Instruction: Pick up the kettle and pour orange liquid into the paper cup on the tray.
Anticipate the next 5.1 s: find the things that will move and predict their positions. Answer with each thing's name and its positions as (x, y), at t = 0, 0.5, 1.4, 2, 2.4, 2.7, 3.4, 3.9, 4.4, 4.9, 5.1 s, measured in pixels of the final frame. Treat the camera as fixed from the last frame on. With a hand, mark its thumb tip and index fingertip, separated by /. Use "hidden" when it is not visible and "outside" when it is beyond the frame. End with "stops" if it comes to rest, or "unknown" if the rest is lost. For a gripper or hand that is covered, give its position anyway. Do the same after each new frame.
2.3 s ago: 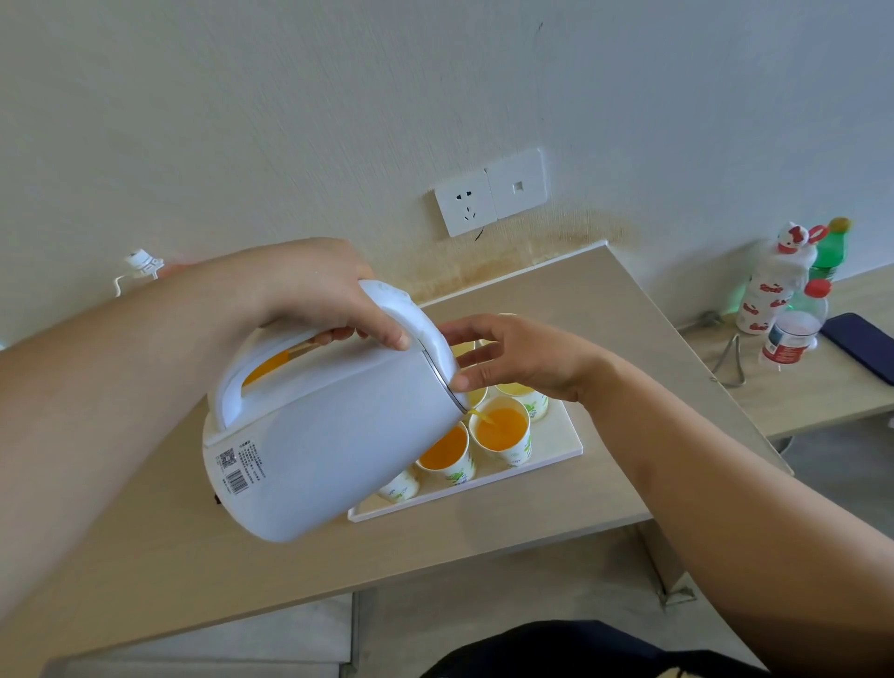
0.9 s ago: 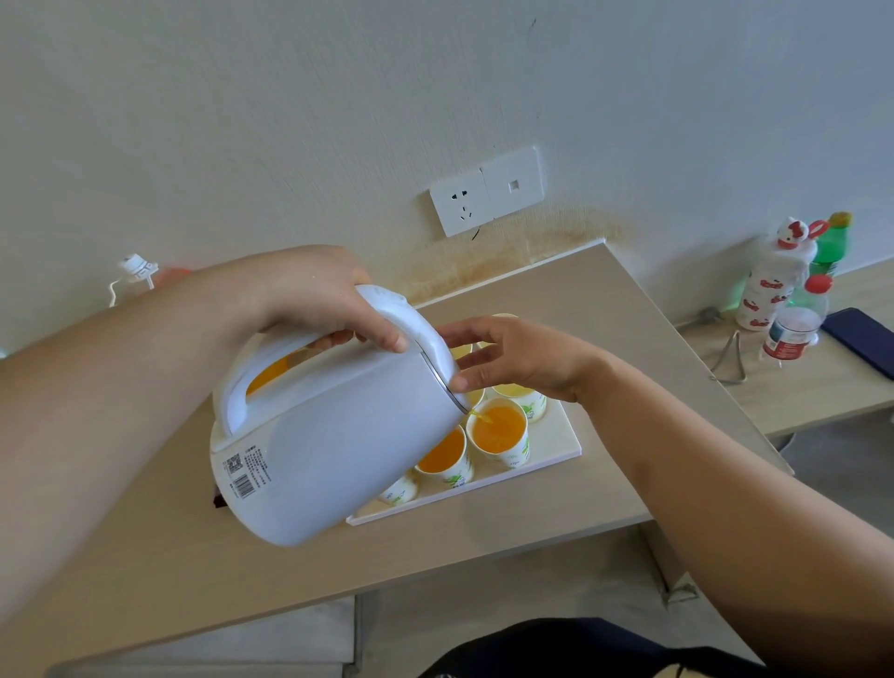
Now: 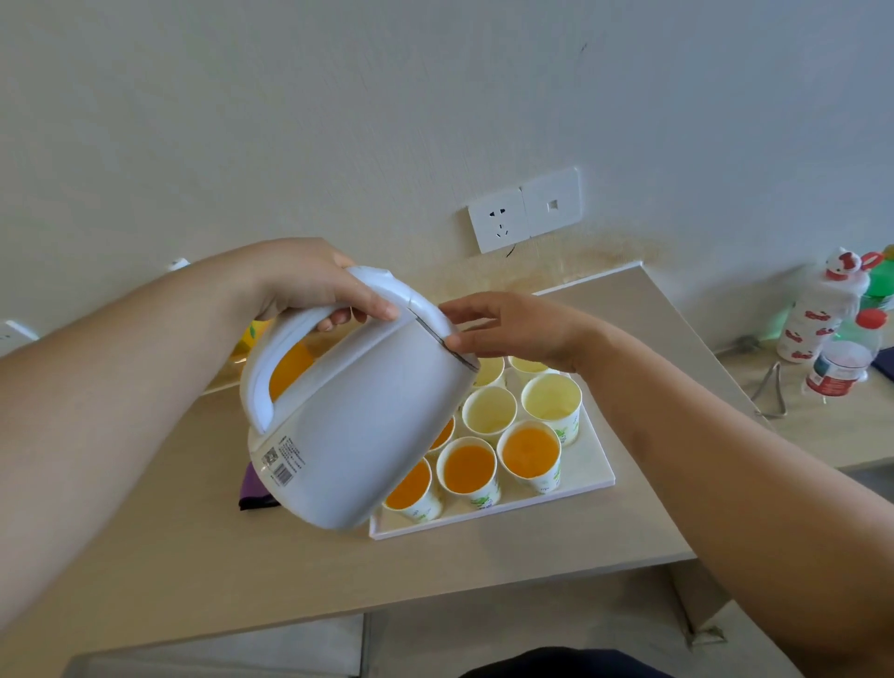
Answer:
white electric kettle: (363, 412) (358, 396) (356, 390) (355, 383) (355, 382) (354, 383) (359, 381) (366, 382) (365, 386) stops
left hand: (400, 316)/(371, 315) (409, 323)/(379, 314) (426, 332)/(387, 316) (439, 332)/(401, 315) (442, 331)/(403, 313) (441, 335)/(400, 316) (449, 336)/(405, 318) (459, 339)/(417, 319) stops
right hand: (445, 341)/(434, 309) (439, 352)/(436, 321) (452, 364)/(448, 336) (458, 370)/(450, 332) (461, 371)/(451, 331) (459, 371)/(449, 333) (465, 376)/(455, 335) (473, 381)/(460, 337) (472, 380)/(461, 342) stops

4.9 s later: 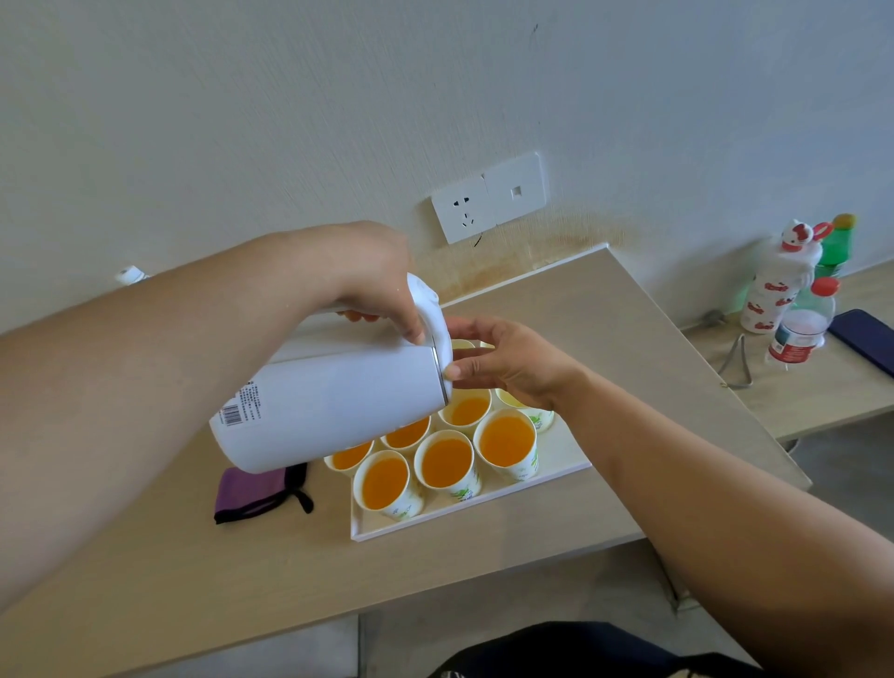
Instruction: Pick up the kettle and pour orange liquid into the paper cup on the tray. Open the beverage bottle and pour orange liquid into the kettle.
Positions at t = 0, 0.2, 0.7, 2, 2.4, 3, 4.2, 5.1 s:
white electric kettle: (335, 389) (336, 390) (334, 385) (277, 375) (275, 386) (278, 387) (275, 399) (275, 399)
large orange juice bottle: (236, 339) (236, 339) (236, 339) (236, 339) (236, 339) (236, 339) (245, 346) (204, 403)
white bottle cap: (130, 275) (130, 275) (130, 275) (130, 275) (130, 275) (130, 275) hidden (49, 336)
left hand: (428, 337)/(385, 319) (424, 336)/(381, 321) (338, 316)/(291, 306) (209, 378)/(212, 352) (200, 398)/(207, 369) (218, 384)/(224, 353) (167, 305)/(160, 294) (122, 384)/(78, 362)
right hand: (444, 376)/(431, 337) (445, 376)/(432, 338) (384, 304)/(390, 273) (235, 342)/(236, 319) (227, 355)/(222, 335) (242, 393)/(276, 356) (82, 277)/(112, 254) (23, 343)/(53, 319)

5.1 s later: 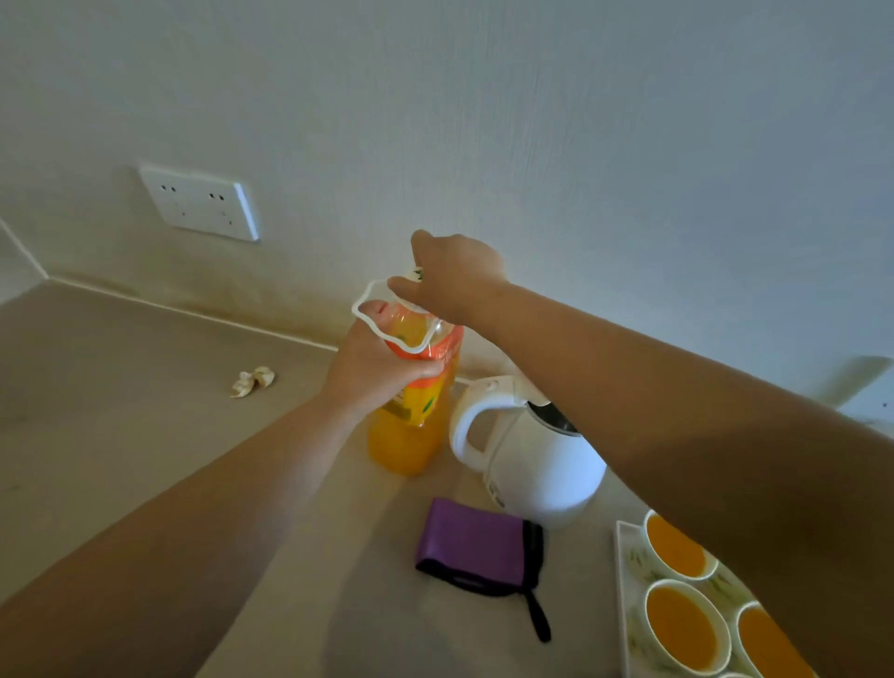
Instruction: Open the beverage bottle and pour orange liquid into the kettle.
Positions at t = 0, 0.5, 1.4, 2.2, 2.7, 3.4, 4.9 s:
large orange juice bottle: (413, 384) (394, 523) (379, 563) (375, 570) (377, 560) (375, 566) (370, 547)
white bottle cap: (420, 274) (373, 399) hidden hidden (361, 436) (345, 429) (506, 597)
left hand: (447, 369)/(417, 315) (432, 528)/(380, 446) (402, 591)/(367, 468) (402, 591)/(363, 463) (407, 592)/(362, 462) (399, 594)/(358, 463) (413, 617)/(321, 493)
right hand: (391, 265)/(419, 251) (327, 403)/(393, 378) (285, 429)/(393, 435) (303, 427)/(403, 442) (345, 458)/(328, 412) (305, 448)/(350, 409) (488, 631)/(492, 596)

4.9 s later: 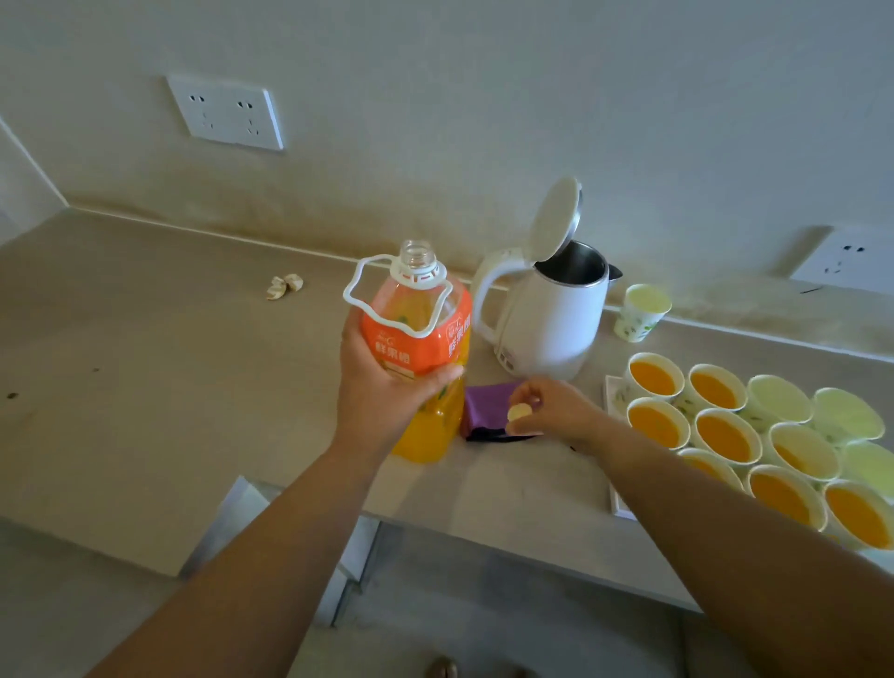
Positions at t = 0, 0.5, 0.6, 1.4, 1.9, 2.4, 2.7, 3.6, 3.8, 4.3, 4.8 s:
large orange juice bottle: (420, 356) (421, 352) (420, 354) (402, 356) (429, 332) (694, 286) (806, 273) (752, 270) (743, 270) (738, 270) (733, 267)
white bottle cap: (520, 414) (488, 462) (487, 466) (487, 464) (487, 464) (487, 464) hidden hidden hidden hidden hidden
left hand: (464, 372)/(387, 304) (456, 375)/(383, 314) (456, 375)/(384, 314) (379, 374)/(357, 304) (381, 255)/(340, 177) (706, 202)/(688, 117) (806, 253)/(769, 171) (714, 276)/(664, 215) (708, 279)/(654, 222) (697, 285)/(647, 232) (693, 286)/(644, 232)
right hand: (508, 432)/(510, 409) (477, 473)/(474, 443) (479, 451)/(479, 426) (358, 396)/(446, 342) (415, 391)/(470, 293) (676, 336)/(673, 203) (781, 316)/(755, 201) (752, 303)/(715, 221) (745, 302)/(708, 223) (745, 297)/(704, 222) (745, 293)/(701, 221)

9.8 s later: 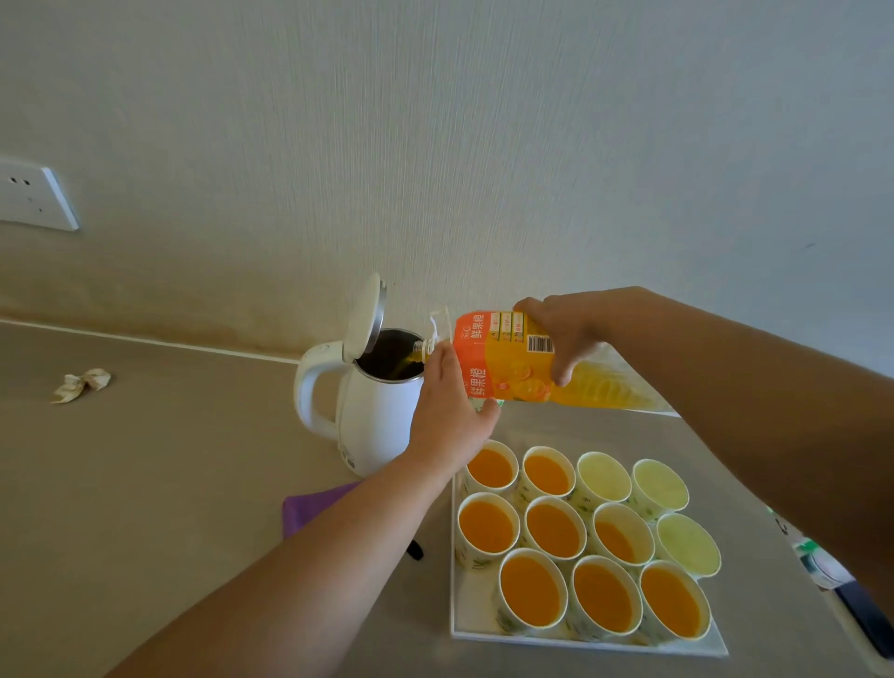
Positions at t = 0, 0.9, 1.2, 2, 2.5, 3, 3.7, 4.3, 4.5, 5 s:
large orange juice bottle: (538, 359) (538, 358) (538, 356) (538, 353) (537, 352) (537, 350) (536, 347) stops
right hand: (552, 388)/(514, 310) (554, 386)/(513, 308) (555, 385)/(512, 307) (555, 381)/(512, 304) (555, 379)/(509, 300) (554, 379)/(509, 298) (554, 376)/(508, 297) stops

